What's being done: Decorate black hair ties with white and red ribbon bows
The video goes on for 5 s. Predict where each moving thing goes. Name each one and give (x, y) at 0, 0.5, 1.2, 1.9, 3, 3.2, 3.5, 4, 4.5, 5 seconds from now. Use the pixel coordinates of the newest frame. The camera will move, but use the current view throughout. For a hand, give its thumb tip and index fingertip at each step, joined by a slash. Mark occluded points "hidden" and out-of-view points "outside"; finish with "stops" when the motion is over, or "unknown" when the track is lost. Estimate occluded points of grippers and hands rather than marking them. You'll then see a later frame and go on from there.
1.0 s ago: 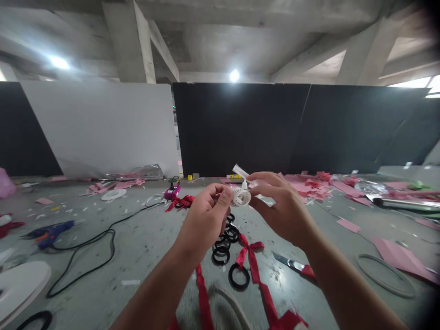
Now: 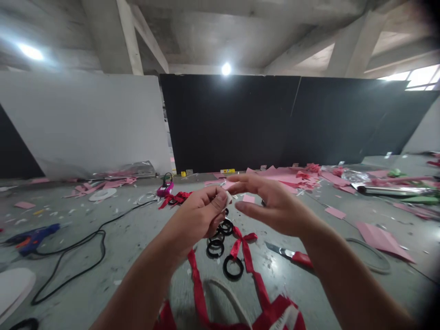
white printed ribbon: (228, 196) (238, 193) (228, 183) (229, 184) (211, 188) (221, 196) (255, 238) (226, 201) (219, 195) (223, 194)
left hand: (232, 192)/(225, 208) (240, 202)/(237, 212) (230, 189)/(235, 186) (229, 189)/(220, 183) (211, 187)/(209, 199) (211, 196)/(210, 208) (257, 259)/(257, 265) (228, 206)/(224, 214) (227, 200)/(218, 209) (229, 197)/(224, 205)
right hand: (240, 206)/(227, 181) (244, 184)/(242, 182) (230, 192)/(222, 196) (230, 189)/(222, 192) (229, 190)/(231, 207) (233, 201)/(234, 187) (234, 192)/(234, 193) (225, 209)/(220, 204) (225, 197)/(221, 200) (226, 194)/(228, 204)

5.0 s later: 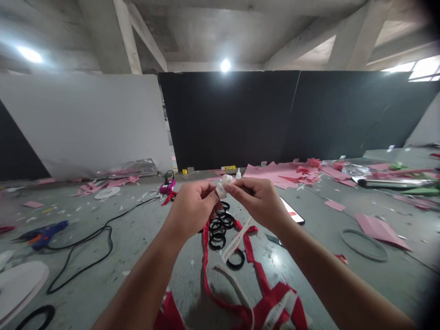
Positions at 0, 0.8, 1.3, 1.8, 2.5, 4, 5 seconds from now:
left hand: (228, 189)/(224, 197) (226, 191)/(224, 201) (225, 193)/(225, 200) (225, 189)/(224, 181) (212, 181)/(212, 182) (211, 184)/(219, 185) (234, 187)/(223, 206)
right hand: (226, 186)/(228, 196) (230, 190)/(232, 192) (223, 197)/(225, 201) (230, 180)/(229, 192) (222, 189)/(222, 196) (225, 184)/(234, 203) (229, 182)/(223, 187)

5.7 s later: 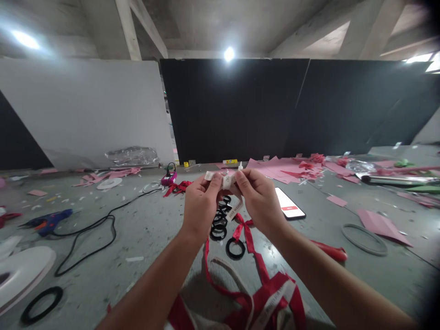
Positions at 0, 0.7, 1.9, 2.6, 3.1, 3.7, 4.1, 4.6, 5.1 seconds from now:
white printed ribbon: (226, 182) (211, 182) (228, 180) (223, 177) (228, 158) (243, 183) (242, 195) (226, 178) (230, 178)
left hand: (222, 172)/(223, 181) (239, 183)/(235, 189) (229, 185)/(235, 183) (227, 185)/(225, 194) (182, 161)/(186, 165) (236, 195)/(243, 208) (247, 199)/(247, 208) (230, 178)/(233, 169) (231, 185)/(234, 174)
right hand: (237, 171)/(233, 180) (235, 173)/(232, 180) (231, 174)/(229, 187) (229, 178)/(227, 179) (286, 147)/(285, 145) (248, 169)/(239, 163) (245, 181)/(225, 174) (231, 183)/(228, 182) (228, 179)/(225, 186)

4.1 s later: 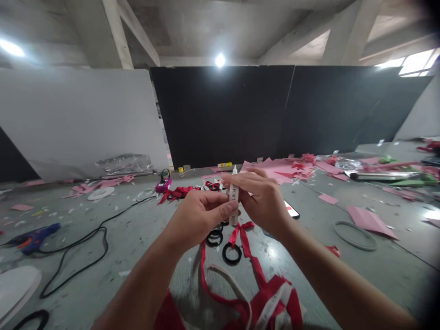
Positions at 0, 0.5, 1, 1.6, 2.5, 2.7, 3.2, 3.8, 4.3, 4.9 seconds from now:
white printed ribbon: (234, 200) (218, 184) (222, 184) (219, 183) (216, 179) (212, 179) (230, 194) (221, 197) (223, 196) (221, 191)
left hand: (238, 204)/(239, 212) (221, 184)/(224, 174) (223, 191)/(226, 179) (226, 190)/(228, 188) (223, 186)/(221, 185) (218, 183)/(216, 182) (232, 214)/(233, 219) (229, 207)/(226, 214) (227, 204)/(224, 206) (226, 195)/(225, 189)
right hand: (237, 185)/(217, 180) (223, 189)/(220, 188) (219, 185)/(217, 191) (221, 184)/(219, 197) (216, 189)/(216, 193) (211, 197)/(211, 190) (239, 175)/(234, 170) (240, 177)/(238, 168) (227, 195)/(217, 198) (227, 193)/(223, 191)

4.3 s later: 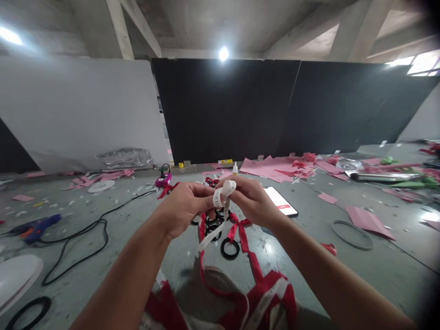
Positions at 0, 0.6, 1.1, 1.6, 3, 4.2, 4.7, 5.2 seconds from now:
white printed ribbon: (223, 192) (221, 187) (216, 181) (216, 180) (220, 176) (219, 183) stops
left hand: (227, 200)/(224, 202) (226, 191)/(225, 185) (221, 185)/(218, 182) (220, 181)/(215, 181) (215, 187)/(220, 182) (215, 183)/(219, 190) (219, 184)/(220, 182) (218, 185)/(219, 186)
right hand: (227, 192)/(217, 194) (227, 190)/(223, 187) (219, 188)/(216, 187) (221, 185)/(223, 191) stops

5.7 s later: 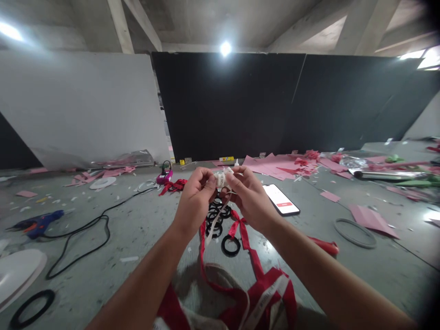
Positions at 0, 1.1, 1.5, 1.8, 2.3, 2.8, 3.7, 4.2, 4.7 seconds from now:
white printed ribbon: (221, 181) (258, 233) (257, 234) (251, 242) (244, 254) (236, 263) (233, 257) (228, 252) (226, 250)
right hand: (227, 174)/(230, 173) (266, 220)/(265, 229) (259, 223)/(261, 233) (255, 229)/(259, 237) (246, 244)/(248, 258) (237, 254)/(241, 269) (238, 248)/(233, 257) (235, 258)/(235, 243) (237, 254)/(232, 241)

